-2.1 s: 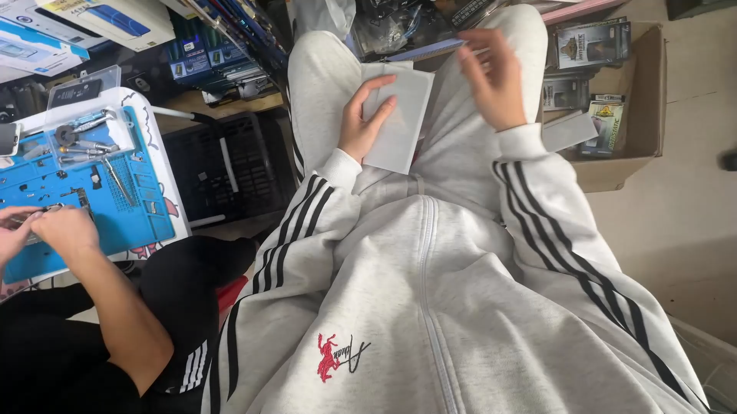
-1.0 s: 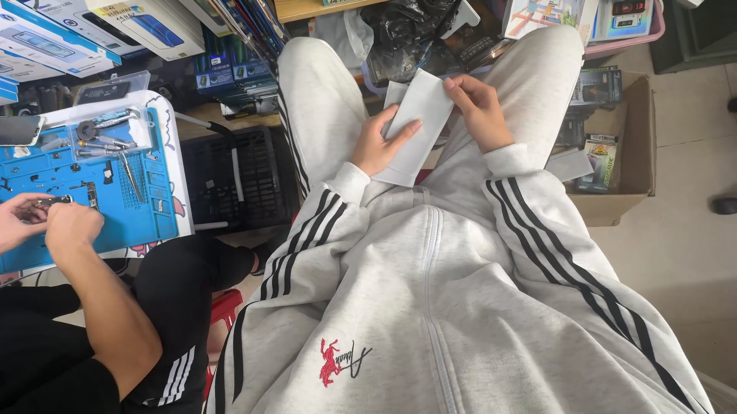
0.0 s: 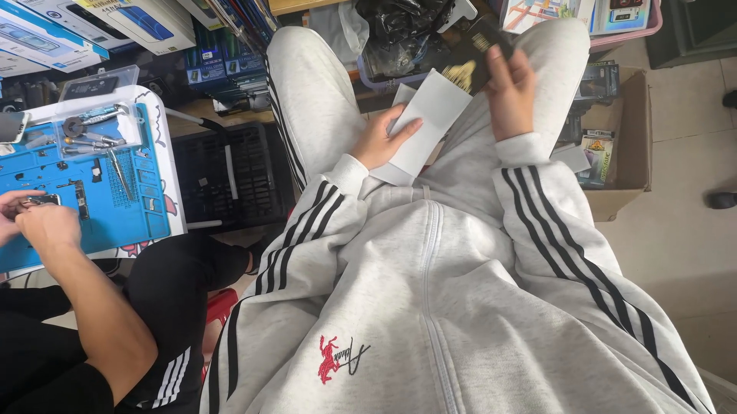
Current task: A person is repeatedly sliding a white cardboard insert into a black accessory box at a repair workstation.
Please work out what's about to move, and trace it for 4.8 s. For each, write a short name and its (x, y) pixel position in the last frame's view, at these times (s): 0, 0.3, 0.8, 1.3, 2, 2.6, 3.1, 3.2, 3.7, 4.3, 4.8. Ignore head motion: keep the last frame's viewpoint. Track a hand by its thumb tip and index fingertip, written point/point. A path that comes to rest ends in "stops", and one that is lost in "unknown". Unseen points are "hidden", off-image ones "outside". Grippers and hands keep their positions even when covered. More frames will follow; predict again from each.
white translucent sleeve: (426, 122) (410, 114) (421, 129) (405, 114) (411, 122) (417, 128) (411, 123) (413, 125) stops
black and gold screen protector: (472, 60) (493, 58) (458, 77) (434, 60) (444, 71) (454, 78) (448, 71) (449, 73) (455, 77) (492, 47) (471, 60)
left hand: (419, 121)/(423, 120) (405, 108)/(410, 106) (419, 111)/(430, 111) (401, 97)/(401, 111) (409, 105)/(403, 121) (415, 110)/(424, 104) (410, 104)/(416, 104) (412, 106)/(405, 123) (413, 102)/(427, 97) (416, 110)/(399, 129) (411, 104)/(409, 124)
right hand: (492, 51)/(489, 41) (533, 40)/(522, 58) (485, 56)/(476, 56) (429, 112)/(418, 76) (427, 108)/(419, 70) (458, 78)/(465, 37) (457, 82)/(444, 57) (480, 61)/(490, 27) (460, 79)/(453, 66) (492, 59)/(499, 49) (473, 70)/(472, 61)

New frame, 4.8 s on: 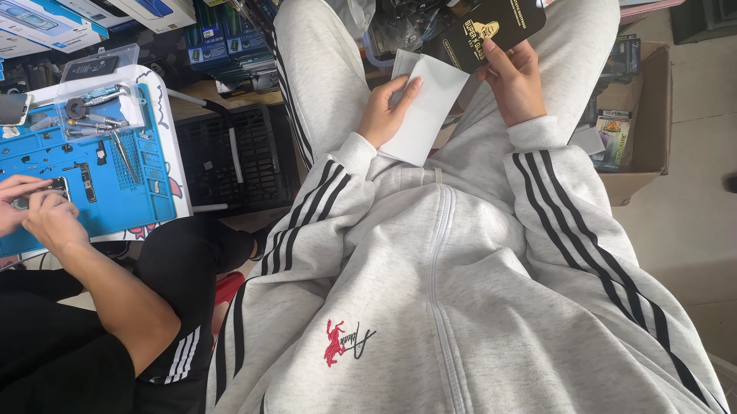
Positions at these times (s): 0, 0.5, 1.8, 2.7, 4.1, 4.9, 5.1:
white translucent sleeve: (424, 109) (425, 111) (419, 107) (446, 65) (587, 148) stops
black and gold screen protector: (484, 32) (467, 52) hidden hidden hidden hidden hidden
white translucent sleeve: hidden hidden hidden (406, 131) (413, 108) stops
stack of white sleeves: (401, 106) (401, 107) (395, 102) (402, 110) (417, 107) (396, 90) (394, 89)
left hand: (419, 81)/(416, 103) (422, 84)/(418, 104) (414, 76)/(425, 82) (420, 82)/(429, 83) (416, 84)/(430, 79) (418, 87)/(415, 60) (419, 87)/(415, 59)
right hand: (485, 43)/(485, 33) (470, 55)/(467, 48) (441, 88)/(439, 71) (458, 64)/(453, 49) (605, 140)/(603, 142) (452, 60)/(448, 60) (444, 65)/(444, 62)

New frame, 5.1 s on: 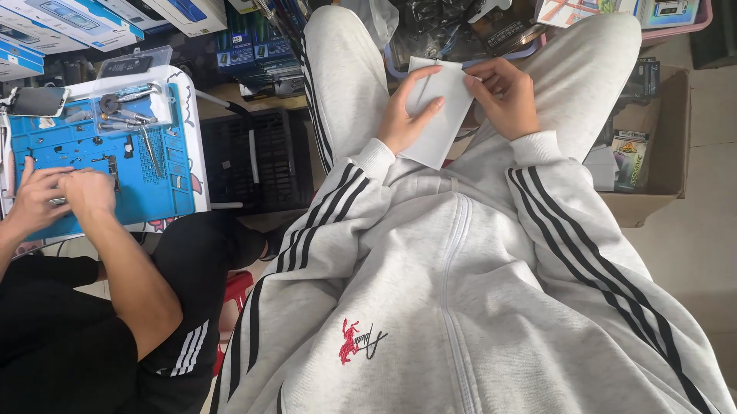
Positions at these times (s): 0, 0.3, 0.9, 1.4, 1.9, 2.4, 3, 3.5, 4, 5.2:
white translucent sleeve: (435, 116) (438, 117) (454, 112) (456, 113) (457, 116) (440, 103) (442, 123) (435, 113) (441, 125) (437, 113)
black and gold screen protector: hidden hidden hidden hidden (501, 53) (519, 50) (481, 69) (464, 54) (478, 69) (467, 56)
stack of white sleeves: (417, 99) (418, 101) (427, 115) (428, 117) (428, 122) (422, 116) (423, 123) (420, 117) (423, 123) (422, 117)
left hand: (442, 98)/(439, 71) (441, 97)/(430, 63) (454, 109)/(451, 94) (457, 109)/(454, 97) (453, 107)/(454, 112) (433, 90)/(437, 88) (445, 97)/(453, 95) (432, 86)/(440, 81) (445, 97)/(453, 99) (436, 87)/(443, 88)
right hand: (467, 78)/(467, 75) (469, 78)/(472, 79) (485, 65)/(498, 81) (479, 71)/(484, 75) (513, 46)/(529, 76) (534, 53)/(551, 31) (504, 52)/(524, 11) (455, 105)/(434, 80) (501, 53)/(510, 14) (455, 103)/(441, 67)

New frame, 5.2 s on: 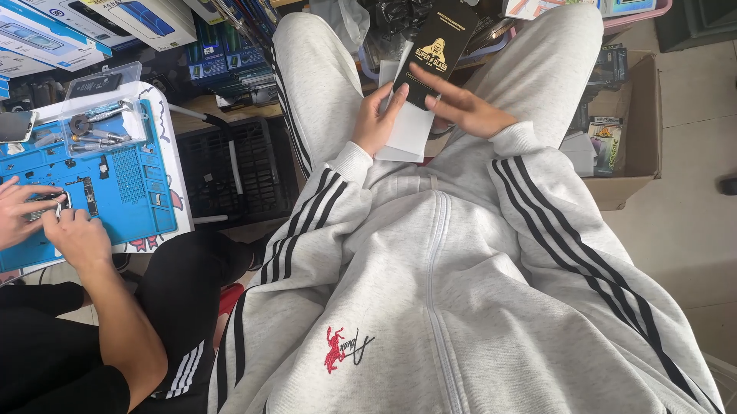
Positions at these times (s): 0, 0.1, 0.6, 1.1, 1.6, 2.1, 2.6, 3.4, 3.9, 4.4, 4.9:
black and gold screen protector: (434, 54) (432, 53) (435, 55) (434, 54) (432, 52) (448, 61) (442, 57) (442, 57) (444, 56) (447, 63) (489, 27)
left hand: (406, 87)/(414, 88) (405, 86)/(413, 92) (407, 89)/(409, 89) (406, 88)/(416, 90) (405, 86)/(412, 98) (416, 96)/(425, 94) (414, 91)/(421, 92) (413, 92)/(421, 96) (414, 93)/(421, 98) (419, 90)/(426, 88) (416, 95)/(422, 106)
right hand: (426, 102)/(410, 66) (427, 106)/(405, 79) (460, 56)/(457, 22) (460, 54)/(443, 35) (425, 101)/(410, 65) (484, 36)/(488, 0) (428, 84)/(407, 69) (425, 110)/(404, 81) (483, 38)/outside (464, 55)/(461, 51) (507, 33)/(521, 41)

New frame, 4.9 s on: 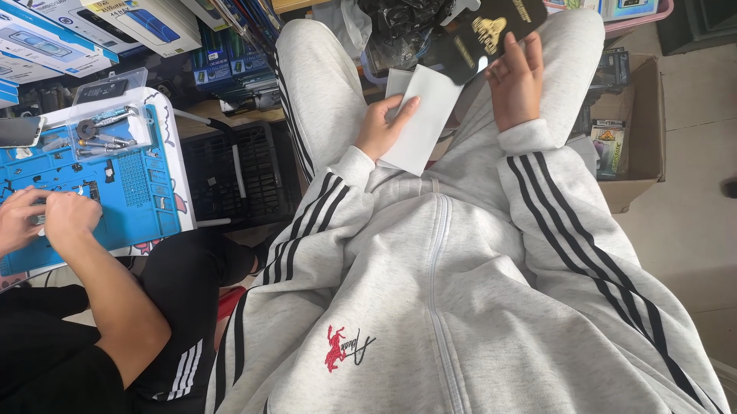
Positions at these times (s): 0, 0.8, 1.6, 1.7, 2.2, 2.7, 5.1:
white translucent sleeve: (420, 120) (422, 121) (422, 123) (421, 122) (421, 115) (465, 60) (579, 163)
black and gold screen protector: (488, 33) (473, 42) (453, 61) (444, 60) hidden hidden hidden
stack of white sleeves: (395, 117) (395, 117) (396, 118) (394, 117) (394, 118) (409, 124) (411, 126)
left hand: (416, 100)/(423, 111) (418, 101)/(414, 121) (419, 103)/(410, 122) (417, 100)/(414, 118) (414, 95)/(422, 103) (407, 92)/(415, 95) (410, 108)/(421, 100)
right hand: (506, 39)/(520, 47) (491, 44)/(500, 45) (467, 56)/(469, 32) (457, 64)/(456, 47) (439, 90)/(440, 73) (476, 61)/(473, 45) unknown

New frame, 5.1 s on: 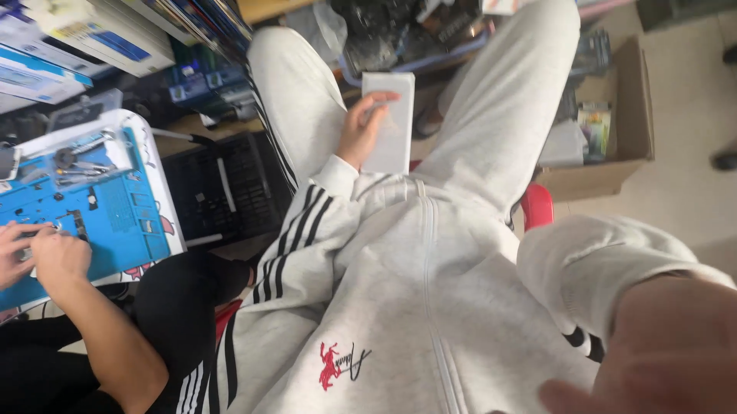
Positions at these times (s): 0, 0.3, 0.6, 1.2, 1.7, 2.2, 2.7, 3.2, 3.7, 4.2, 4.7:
white translucent sleeve: (387, 123) (382, 127) (385, 125) (394, 113) (395, 114) (404, 117) (403, 117) (393, 118) (395, 126) (386, 122) (380, 117)
black and gold screen protector: hidden hidden hidden hidden hidden (422, 58) (431, 53) (460, 39) (426, 69) (406, 68) (397, 59)
stack of white sleeves: (389, 125) (384, 129) (381, 127) (376, 131) (376, 131) (380, 133) (378, 133) (376, 133) (378, 136) (373, 132) (371, 129)
left hand: (386, 107)/(397, 98) (380, 109)/(394, 100) (389, 112)/(388, 95) (389, 103)/(389, 93) (396, 110)/(400, 104) (403, 117)/(405, 117) (397, 114)/(403, 113) (386, 106)/(393, 114) (387, 107)/(390, 110) (381, 102)/(388, 112) (376, 95)/(382, 92)

